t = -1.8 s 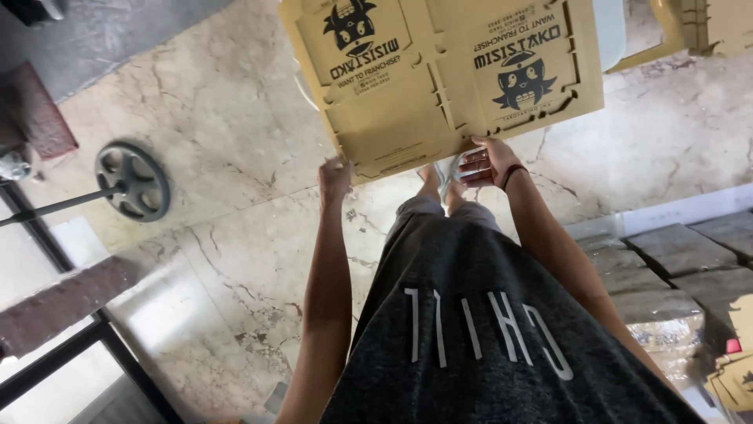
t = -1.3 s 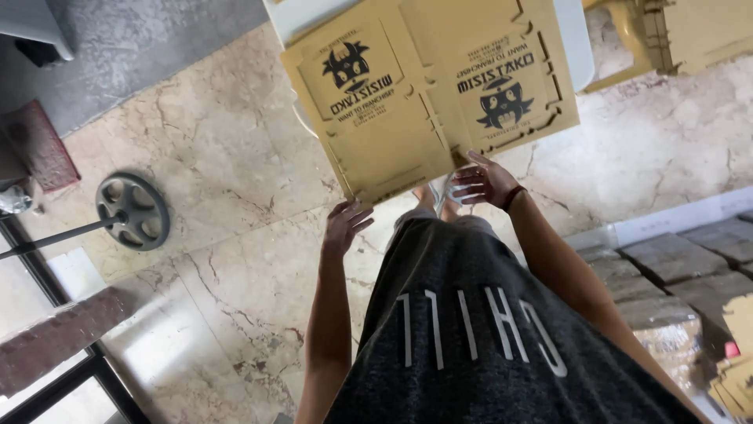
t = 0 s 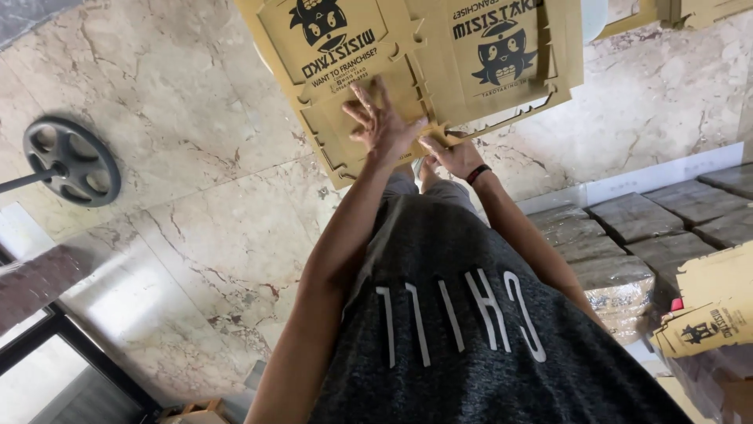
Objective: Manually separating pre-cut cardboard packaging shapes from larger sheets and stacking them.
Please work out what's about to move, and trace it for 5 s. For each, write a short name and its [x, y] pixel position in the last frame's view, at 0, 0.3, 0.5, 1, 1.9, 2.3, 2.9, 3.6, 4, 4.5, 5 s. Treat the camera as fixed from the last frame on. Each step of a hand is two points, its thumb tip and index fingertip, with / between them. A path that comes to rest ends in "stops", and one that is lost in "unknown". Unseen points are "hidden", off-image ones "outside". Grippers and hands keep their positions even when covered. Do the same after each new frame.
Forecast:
die-cut cardboard frame: [412, 41] [408, 42] [412, 27] [419, 48] [418, 32] [415, 31] [415, 29] [391, 36] [370, 59] [414, 25] [413, 18]
bunch of cut-out box blanks: [341, 65] [338, 66] [339, 62] [347, 68] [339, 58] [339, 58] [337, 54] [333, 58] [333, 58] [339, 54] [334, 49]
left hand: [432, 121]/[374, 74] [436, 112]/[369, 70] [403, 108]/[434, 64] [465, 116]/[475, 74] [410, 116]/[413, 54] [425, 125]/[398, 61] [392, 126]/[401, 77] [363, 130]/[408, 121] [358, 126]/[393, 123] [311, 96]/[270, 43] [303, 85]/[288, 42]
right hand: [423, 137]/[428, 155] [420, 133]/[422, 139] [425, 130]/[424, 132] [441, 128]/[449, 131] [448, 119]/[435, 127] [429, 115]/[427, 122] [429, 122]/[421, 151] [393, 138]/[389, 162] [392, 146]/[382, 164] [523, 107]/[546, 115] [572, 66]/[574, 36]

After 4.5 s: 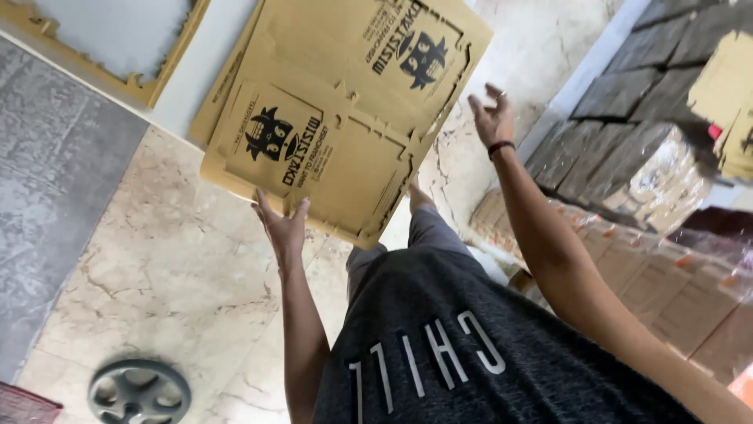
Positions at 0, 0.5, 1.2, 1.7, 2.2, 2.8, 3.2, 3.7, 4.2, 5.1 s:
die-cut cardboard frame: [351, 100] [346, 97] [348, 102] [336, 104] [334, 112] [343, 102] [341, 101] [340, 103] [338, 100] [340, 111]
left hand: [313, 202]/[259, 188] [302, 199]/[271, 178] [297, 199]/[287, 191] [285, 203]/[285, 198] [280, 200]/[281, 196] [286, 195]/[282, 193] [285, 200]/[287, 192] [285, 197]/[287, 195] [287, 203]/[289, 196] [286, 205]/[284, 193]
right hand: [469, 94]/[489, 86] [480, 42]/[464, 24] [420, 145]/[405, 145] [404, 128]/[412, 122] [413, 158]/[411, 149] [475, 46]/[491, 26] [479, 15]/[494, 15] [453, 24]/[477, 4] [442, 22]/[444, 8] [475, 16]/[467, 1]

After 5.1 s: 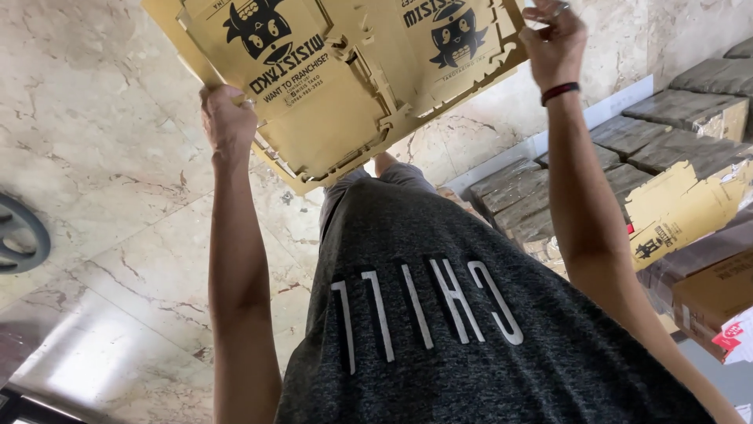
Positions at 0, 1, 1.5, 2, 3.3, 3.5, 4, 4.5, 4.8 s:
die-cut cardboard frame: [351, 45] [353, 45] [354, 46] [354, 38] [355, 47] [353, 51] [361, 41] [361, 8] outside
left hand: [244, 114]/[247, 100] [242, 101]/[249, 96] [247, 112]/[246, 97] [247, 118]/[244, 98] [248, 112]/[246, 103] [246, 114]/[248, 103] [243, 114]/[250, 101] [203, 105]/[187, 84] [169, 67]/[166, 50]
right hand: [528, 28]/[531, 9] [531, 49]/[545, 33] [521, 46]/[530, 42] [499, 16]/[521, 12] [475, 0]/outside [481, 5]/outside outside outside outside

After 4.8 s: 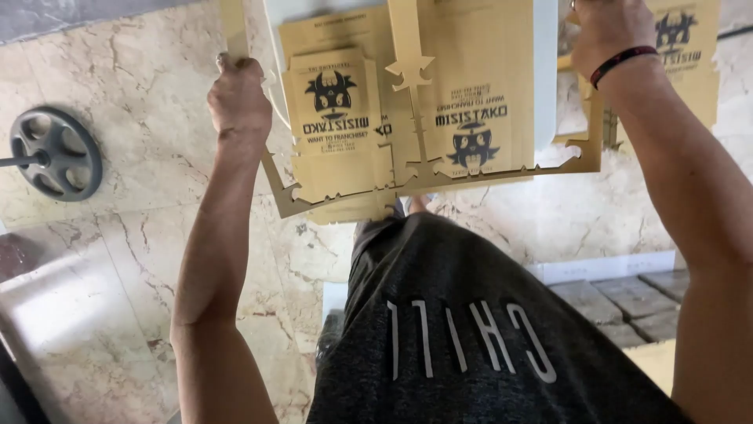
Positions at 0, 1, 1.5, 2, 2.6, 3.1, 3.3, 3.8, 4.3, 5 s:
die-cut cardboard frame: [409, 65] outside outside outside stops
bunch of cut-out box blanks: [338, 132] [338, 132] [338, 132] [338, 132] [345, 138] [357, 148] [374, 151] [534, 128] outside [670, 67]
left hand: [248, 93]/[251, 83] outside outside outside [326, 191]/[328, 198] [342, 219]/[344, 210] [383, 225]/[379, 213] [491, 231]/[486, 214] [497, 214]/[479, 196] [492, 225]/[473, 218]

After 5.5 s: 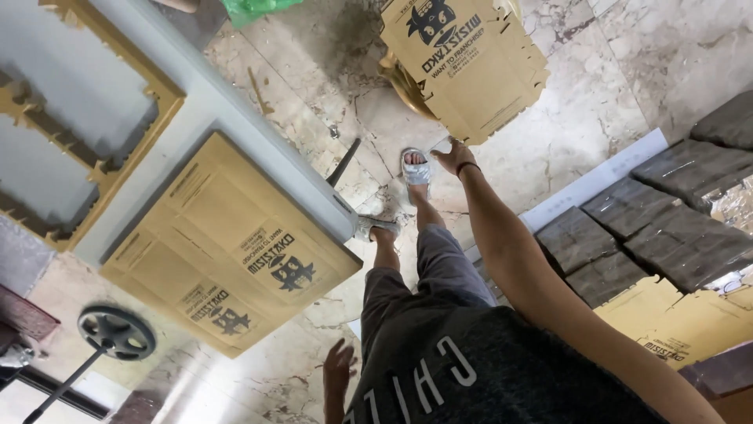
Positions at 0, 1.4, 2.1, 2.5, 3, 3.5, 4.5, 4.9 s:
printed pre-cut cardboard sheets: [229, 250] [225, 249] [214, 246] stops
left hand: [351, 342]/[344, 335] [203, 332]/[199, 325] [220, 338]/[212, 331] [218, 344]/[208, 334] [210, 351]/[198, 335] [216, 345]/[205, 327] [212, 349]/[202, 330] [209, 349]/[200, 331]
right hand: [431, 149]/[450, 135] [324, 252]/[332, 240] [326, 241]/[338, 236] [327, 242]/[336, 227] [336, 230]/[341, 223] [309, 250]/[326, 243] [321, 242]/[331, 233] [331, 236]/[336, 224]

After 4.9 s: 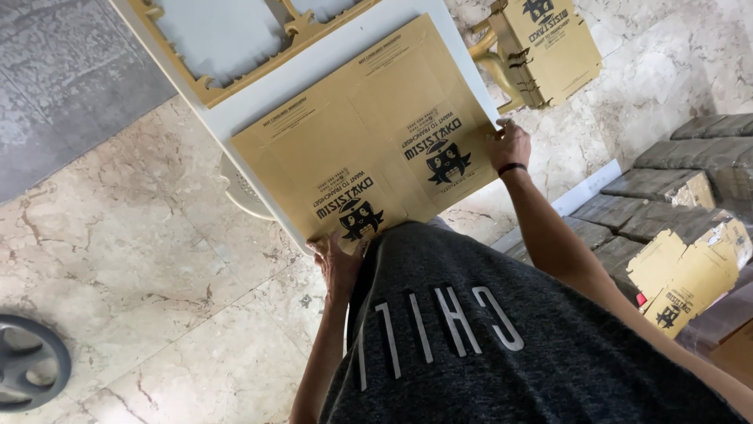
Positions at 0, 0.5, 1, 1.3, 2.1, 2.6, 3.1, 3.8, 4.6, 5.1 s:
printed pre-cut cardboard sheets: [367, 139] [378, 140] [379, 151] [384, 172] [404, 154] [405, 153] [406, 157] [394, 150] [400, 146] [400, 143]
left hand: [369, 235]/[339, 228] [368, 239]/[340, 230] [320, 258]/[306, 250] [331, 275]/[316, 266] [484, 193]/[481, 141] [469, 176]/[481, 143] [478, 162]/[468, 130] [460, 132]/[448, 90] [457, 133]/[440, 86] [449, 129]/[438, 85]
right hand: [490, 139]/[496, 128] [485, 140]/[493, 139] [492, 164]/[495, 172] [490, 176]/[492, 183] [494, 191]/[489, 205] [498, 184]/[494, 195] [513, 159]/[506, 175] [482, 120]/[483, 137] [484, 110]/[486, 124] [481, 111]/[488, 134]

